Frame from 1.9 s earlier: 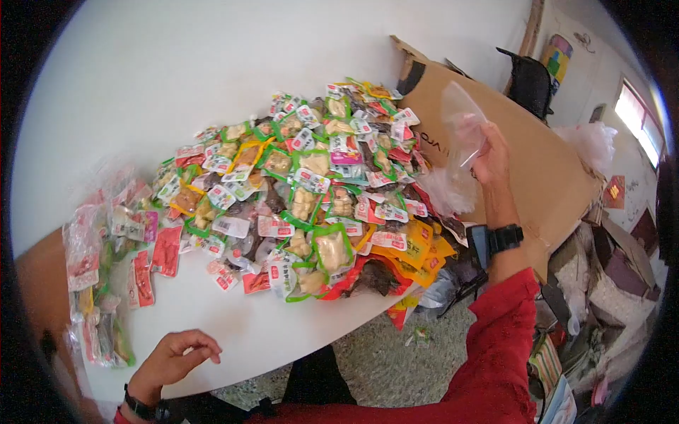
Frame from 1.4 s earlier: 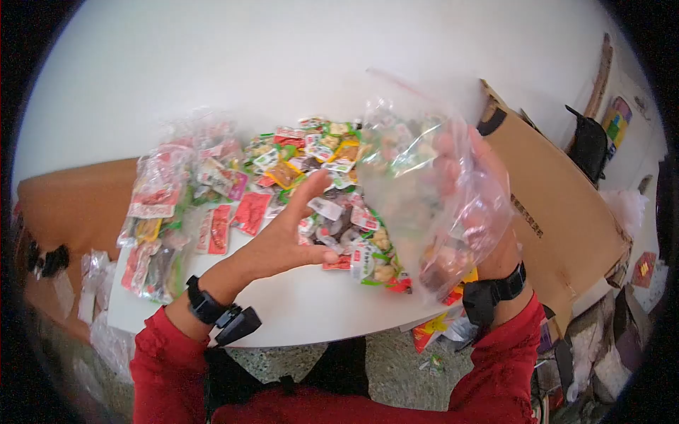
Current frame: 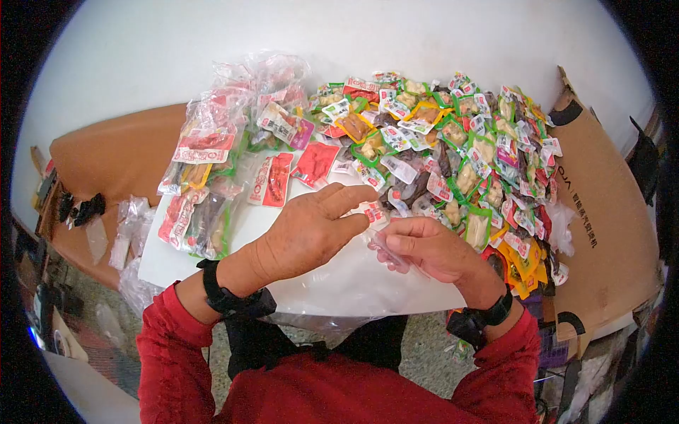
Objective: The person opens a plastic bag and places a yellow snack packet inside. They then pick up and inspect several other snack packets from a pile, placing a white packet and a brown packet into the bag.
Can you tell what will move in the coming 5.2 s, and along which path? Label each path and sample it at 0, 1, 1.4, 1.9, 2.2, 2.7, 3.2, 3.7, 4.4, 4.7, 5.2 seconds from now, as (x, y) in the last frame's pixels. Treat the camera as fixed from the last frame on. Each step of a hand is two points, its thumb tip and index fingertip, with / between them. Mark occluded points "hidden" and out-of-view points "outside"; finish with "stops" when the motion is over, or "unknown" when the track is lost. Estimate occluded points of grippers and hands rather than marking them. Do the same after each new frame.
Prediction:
clear plastic zip bag: (339, 270) (342, 276) (316, 304) (314, 274) (338, 267) (338, 263) (336, 266) (314, 273) (320, 272) (317, 278) (322, 278)
yellow snack packet with white top: (355, 127) (355, 127) (355, 127) (355, 127) (355, 127) (343, 114) (367, 89) (326, 195) (328, 196) stops
left hand: (350, 230)/(358, 222) (327, 277)/(332, 268) (330, 269)/(339, 256) (331, 205)/(337, 197) (344, 209)/(346, 207) (340, 207)/(344, 200) (334, 200)/(338, 193) (316, 176)/(324, 178) (323, 183)/(327, 184) (325, 187)/(327, 188) (321, 177)/(330, 184)
right hand: (391, 236)/(378, 240) (374, 231)/(385, 234) (342, 232)/(348, 223) (353, 191)/(357, 185) (375, 152)/(381, 148) (339, 133)/(350, 93) (365, 95)/(368, 97) (332, 182)/(327, 180) (345, 181)/(340, 182) (347, 179)/(340, 182) (343, 179)/(334, 184)

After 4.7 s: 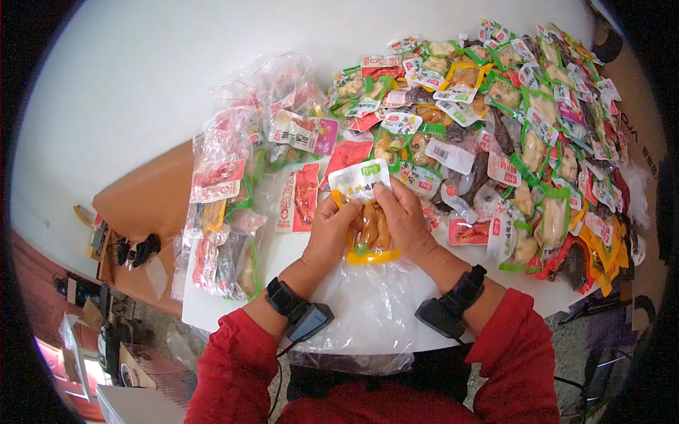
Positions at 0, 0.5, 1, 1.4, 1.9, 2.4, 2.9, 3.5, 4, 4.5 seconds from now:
yellow snack packet with white top: (365, 213) (364, 215) (364, 216) (366, 215) (364, 217) (365, 218) (372, 211) (372, 210) (375, 206) (370, 192)
left hand: (356, 201)/(360, 200) (346, 190)/(360, 196) (343, 188)/(362, 192) (361, 203)/(365, 195) (342, 189)/(357, 199) (343, 190)/(359, 193) (368, 210)/(370, 191) (363, 218)/(367, 185) unknown
right hand: (380, 186)/(373, 190) (375, 187)/(367, 194) (379, 185)/(371, 194) (378, 185)/(371, 193) (374, 187)/(366, 194) (380, 182)/(371, 195) (390, 177)/(380, 189) (391, 176)/(379, 185) (396, 173)/(382, 181) (403, 164)/(379, 167)

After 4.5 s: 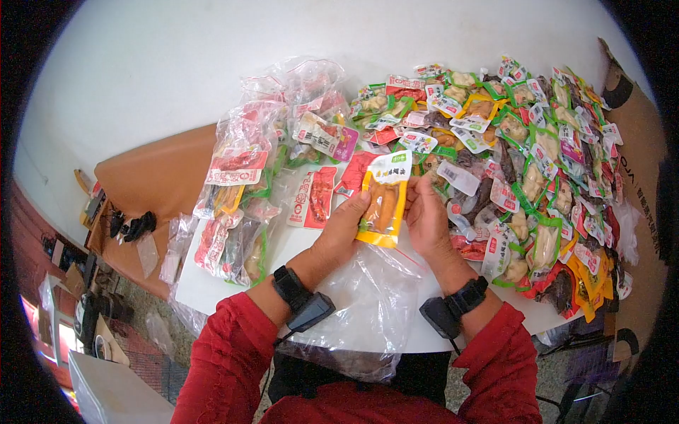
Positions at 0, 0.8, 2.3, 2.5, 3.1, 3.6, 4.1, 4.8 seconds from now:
yellow snack packet with white top: (384, 199) (397, 213) (388, 227) (387, 228) (387, 228) (389, 227) (374, 195) (397, 193)
left hand: (370, 190)/(384, 194) (365, 193)/(390, 200) (377, 217)/(386, 206) (379, 217)/(387, 205) (373, 208)/(386, 205) (372, 207)/(384, 205) (375, 204)/(378, 197) (383, 228)/(394, 214)
right hand: (420, 177)/(396, 177) (414, 178)/(415, 190) (410, 186)/(403, 194) (411, 185)/(404, 192) (411, 185)/(406, 198) (412, 183)/(406, 195) (405, 184)/(408, 178) (400, 192)/(406, 183)

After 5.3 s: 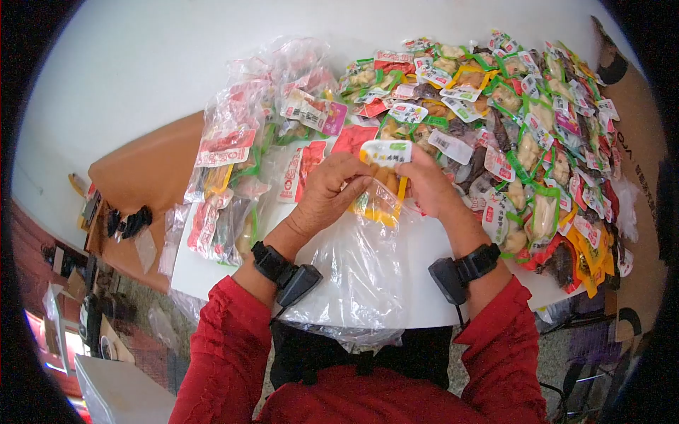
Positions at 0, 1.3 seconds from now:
clear plastic zip bag: (355, 270) (354, 253)
yellow snack packet with white top: (382, 182) (354, 282)
left hand: (366, 182)/(365, 177) (366, 172)/(353, 171)
right hand: (395, 166)/(387, 148) (408, 149)/(403, 136)

